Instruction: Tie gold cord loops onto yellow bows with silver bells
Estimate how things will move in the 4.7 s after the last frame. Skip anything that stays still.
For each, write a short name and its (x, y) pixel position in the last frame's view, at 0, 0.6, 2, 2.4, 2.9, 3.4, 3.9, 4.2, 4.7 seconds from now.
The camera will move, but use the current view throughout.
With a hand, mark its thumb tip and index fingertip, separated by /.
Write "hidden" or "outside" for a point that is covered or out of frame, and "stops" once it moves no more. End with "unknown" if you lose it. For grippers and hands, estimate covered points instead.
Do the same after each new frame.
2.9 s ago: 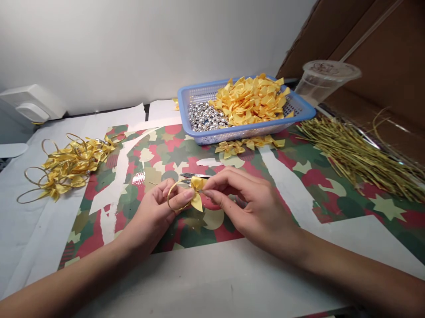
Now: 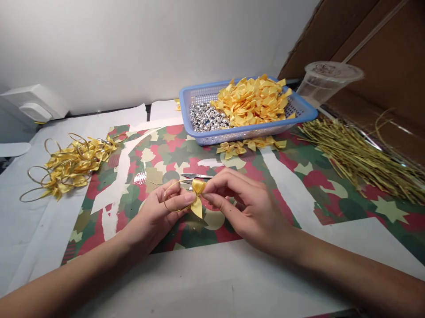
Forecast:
yellow bow with gold cord loop and bell: (197, 195) (198, 197) (198, 199) (198, 200) (194, 195) (193, 196) (184, 197) (185, 202) (192, 208)
left hand: (196, 194)/(167, 202) (199, 197)/(166, 201) (199, 198)/(200, 190) (200, 198)/(201, 190) (192, 193)/(194, 186) (194, 195)/(192, 186) (182, 197)/(184, 182) (184, 206)/(187, 190) (193, 208)/(188, 198)
right hand: (210, 193)/(207, 201) (214, 194)/(207, 203) (214, 193)/(207, 201) (213, 194)/(206, 203) (206, 195)/(205, 196) (200, 193)/(203, 206) (196, 201)/(188, 202) (195, 209)/(199, 207) (208, 191)/(199, 182)

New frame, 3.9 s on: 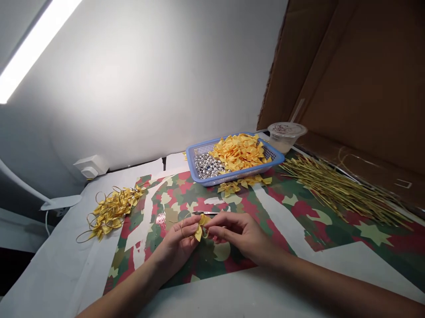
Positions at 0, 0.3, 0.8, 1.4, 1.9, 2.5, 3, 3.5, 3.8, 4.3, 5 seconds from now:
yellow bow with gold cord loop and bell: (201, 228) (202, 231) (207, 237) (214, 254) (216, 252) (218, 252) (219, 250) (219, 251) (219, 253) (218, 253) (213, 237)
left hand: (200, 227)/(200, 217) (201, 233)/(202, 223) (207, 235)/(204, 230) (223, 250)/(202, 240) (220, 248)/(201, 240) (222, 253)/(203, 241) (222, 248)/(216, 245) (222, 249)/(216, 247) (223, 247)/(217, 249) (217, 247)/(222, 253) (207, 234)/(216, 239)
right hand: (209, 230)/(204, 232) (208, 235)/(212, 236) (214, 221)/(210, 216) (212, 244)/(216, 246) (210, 233)/(215, 240) (214, 221)/(217, 227) (216, 219)/(219, 225) (216, 219)/(219, 226) (215, 223)/(219, 228) stops

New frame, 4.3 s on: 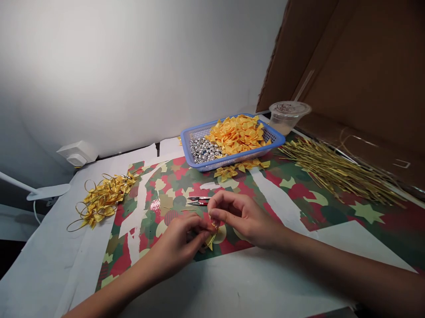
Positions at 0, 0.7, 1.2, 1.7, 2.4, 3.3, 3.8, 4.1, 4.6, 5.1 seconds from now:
yellow bow with gold cord loop and bell: (212, 238) (206, 223) (201, 216) (197, 225) (205, 223) (203, 226) stops
red-handled thread snips: (202, 201) (202, 201) (202, 201) (202, 201) (211, 200) (226, 186) (227, 189) (224, 193) (228, 196) (224, 202)
left hand: (210, 232)/(215, 238) (200, 219)/(209, 224) (197, 215)/(205, 218) (203, 224)/(207, 228) (202, 219)/(210, 208) (201, 218)/(204, 201) (202, 219)/(205, 202) stops
right hand: (209, 211)/(212, 217) (210, 208)/(212, 215) (206, 209)/(210, 215) (206, 206)/(209, 212) (211, 204)/(210, 203) (227, 182)/(231, 196) (228, 192)/(234, 202) (224, 194)/(223, 204) (225, 196)/(221, 196) (222, 198)/(230, 208)

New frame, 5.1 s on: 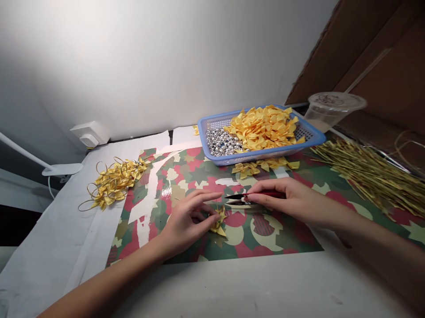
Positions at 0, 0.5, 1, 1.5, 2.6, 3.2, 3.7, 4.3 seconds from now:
yellow bow with gold cord loop and bell: (218, 224) (218, 224) (218, 224) (218, 224) (222, 234) stops
red-handled thread snips: (246, 199) (245, 206) (248, 199) (248, 198) (239, 215) (240, 215) (241, 215) (249, 195)
left hand: (218, 216)/(224, 197) (219, 216)/(224, 198) (218, 215)/(223, 196) (218, 215)/(223, 196) (222, 225)/(232, 207) (222, 225)/(233, 207) (223, 224)/(235, 207) (221, 225)/(232, 202)
right hand: (245, 195)/(250, 206) (244, 210)/(241, 205) (247, 194)/(239, 200) (246, 200)/(240, 198) (246, 219)/(239, 224) (246, 218)/(240, 224) (244, 215)/(241, 224) (251, 201)/(248, 200)

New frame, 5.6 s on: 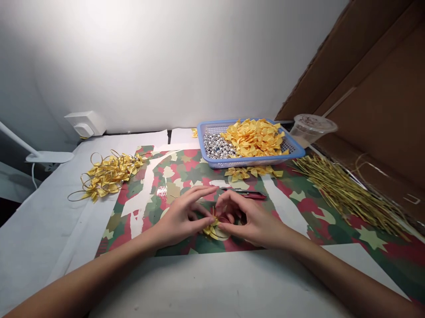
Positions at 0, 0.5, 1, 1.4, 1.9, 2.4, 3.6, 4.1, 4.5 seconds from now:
yellow bow with gold cord loop and bell: (212, 229) (210, 228) (210, 228) (209, 223) (211, 229) (212, 232) (213, 237) stops
left hand: (214, 220)/(219, 190) (213, 218)/(217, 189) (213, 218)/(214, 186) (205, 212)/(214, 208) (205, 214)/(209, 219) (205, 221)/(202, 227) (209, 221)/(208, 230) (210, 234)/(209, 239) (210, 232)/(210, 238)
right hand: (218, 223)/(220, 214) (218, 213)/(208, 210) (220, 213)/(213, 218) (220, 212)/(215, 216) (219, 213)/(214, 218) (220, 226)/(217, 234) (220, 224)/(213, 231) (220, 230)/(215, 235) (222, 226)/(218, 235)

